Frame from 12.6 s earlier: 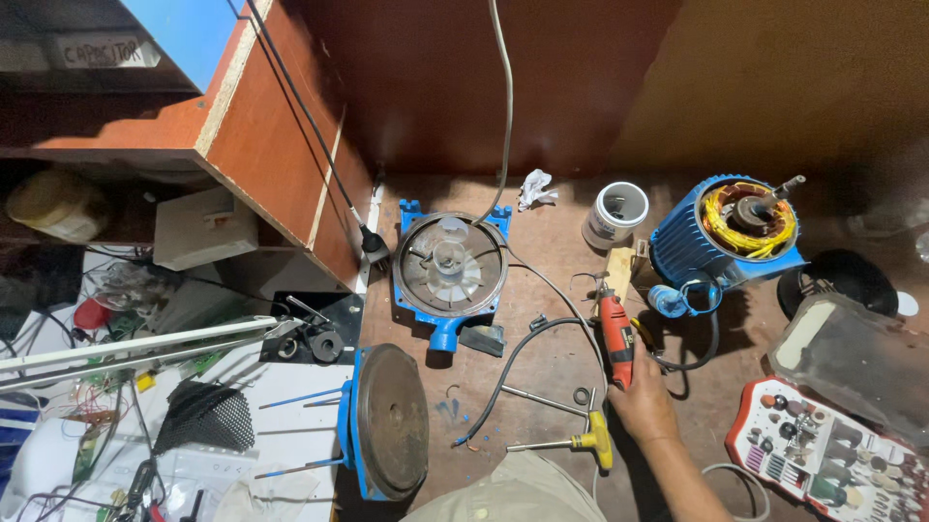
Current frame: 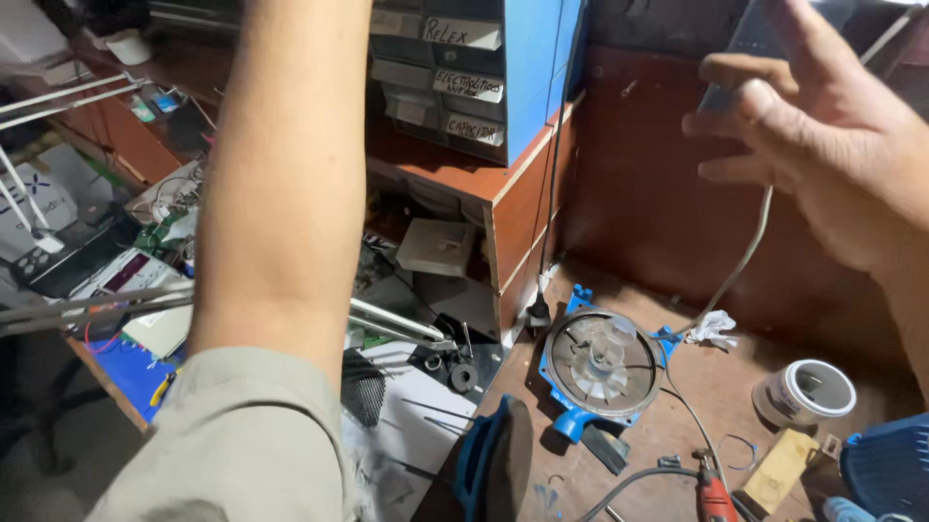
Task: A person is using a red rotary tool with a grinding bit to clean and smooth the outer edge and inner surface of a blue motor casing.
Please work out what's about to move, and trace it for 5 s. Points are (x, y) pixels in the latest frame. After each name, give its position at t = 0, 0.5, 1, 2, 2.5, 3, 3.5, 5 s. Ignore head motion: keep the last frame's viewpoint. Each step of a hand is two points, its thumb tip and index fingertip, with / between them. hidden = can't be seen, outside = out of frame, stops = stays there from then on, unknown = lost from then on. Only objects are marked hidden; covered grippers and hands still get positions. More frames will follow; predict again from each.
red rotary tool: (714, 502) (714, 502) (714, 502) outside outside outside outside outside
right hand: (752, 107)/(770, 7) (774, 309)/(770, 222) outside/(898, 490) outside outside outside outside outside/(585, 519)

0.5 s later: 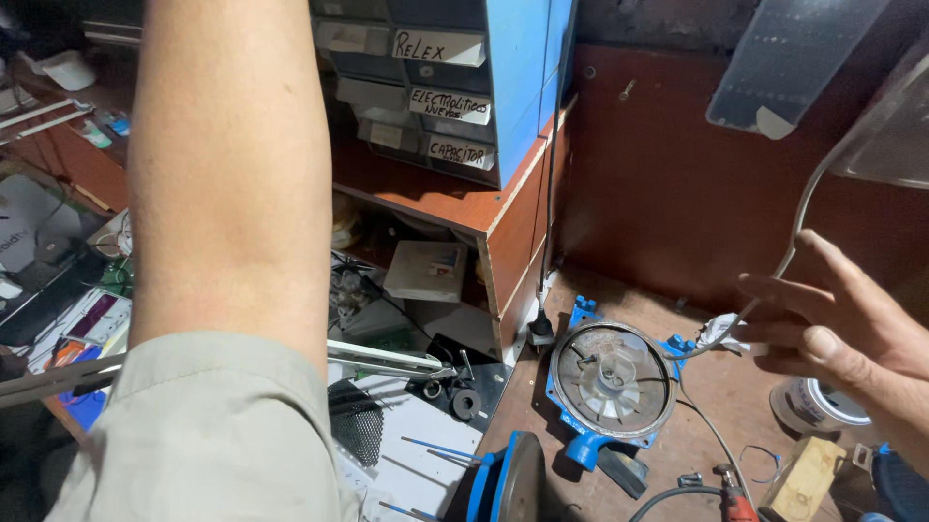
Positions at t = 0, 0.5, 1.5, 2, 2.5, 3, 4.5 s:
red rotary tool: (739, 507) (739, 507) outside outside outside outside outside
right hand: (817, 342)/(801, 236) outside outside outside outside outside outside

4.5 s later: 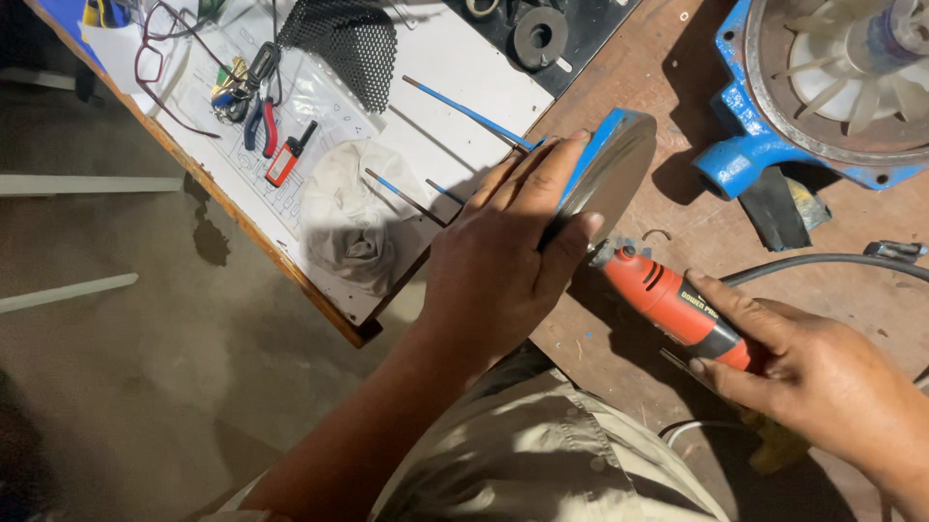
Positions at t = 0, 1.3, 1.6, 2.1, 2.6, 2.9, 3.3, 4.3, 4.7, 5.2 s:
red rotary tool: (690, 316) (686, 313) (691, 314) (693, 317) (701, 319) (707, 331) (683, 338) (679, 346) (690, 349) (678, 342)
blue motor casing cover with long bolts: (592, 186) (592, 181) (592, 183) (592, 182) (591, 189) (591, 187) (584, 213) (578, 222) stops
left hand: (588, 226)/(577, 143) (583, 222)/(575, 139) (584, 223)/(578, 142) (582, 223)/(574, 142) (579, 235)/(571, 153) (579, 234)/(570, 156) (572, 267)/(562, 195) (566, 286)/(551, 214) stops
right hand: (712, 384)/(699, 284) (717, 388)/(703, 282) (722, 386)/(703, 280) (728, 382)/(700, 280) (729, 391)/(705, 288) (733, 402)/(717, 297) (707, 411)/(687, 301) (700, 419)/(681, 313) (714, 421)/(692, 319) (701, 418)/(682, 314)

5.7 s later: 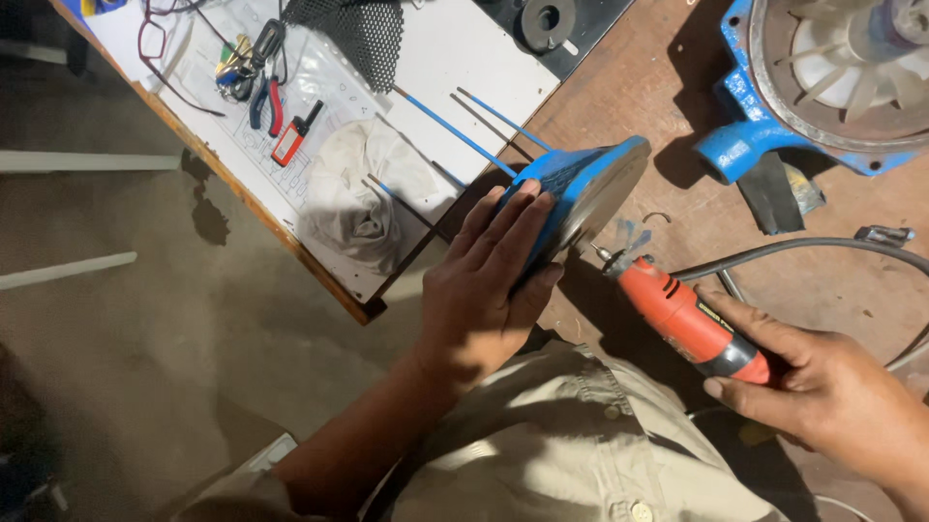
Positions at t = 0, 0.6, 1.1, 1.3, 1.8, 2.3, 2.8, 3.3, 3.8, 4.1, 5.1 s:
red rotary tool: (700, 331) (651, 347) (646, 369) (620, 364) (607, 391) (582, 382) (597, 411) (566, 386) (604, 406) (574, 382) (616, 402)
blue motor casing cover with long bolts: (578, 206) (554, 240) (524, 270) (512, 280) (506, 303) (493, 302) (484, 305) (494, 300) (496, 301) (499, 297) (570, 272)
left hand: (556, 276)/(543, 214) (517, 326)/(497, 270) (480, 345)/(469, 286) (480, 342)/(460, 293) (453, 340)/(458, 293) (447, 343)/(451, 298) (438, 347)/(444, 304) (444, 340)/(445, 300) (447, 335)/(450, 296) (451, 333)/(452, 292) (551, 252)/(550, 205)
right hand: (717, 401)/(705, 302) (671, 412)/(651, 313) (673, 440)/(657, 341) (647, 436)/(630, 336) (620, 454)/(615, 354) (594, 453)/(602, 361) (596, 467)/(601, 376) (572, 456)/(584, 364) (605, 467)/(617, 376) (583, 448)/(593, 358) (614, 445)/(612, 363)

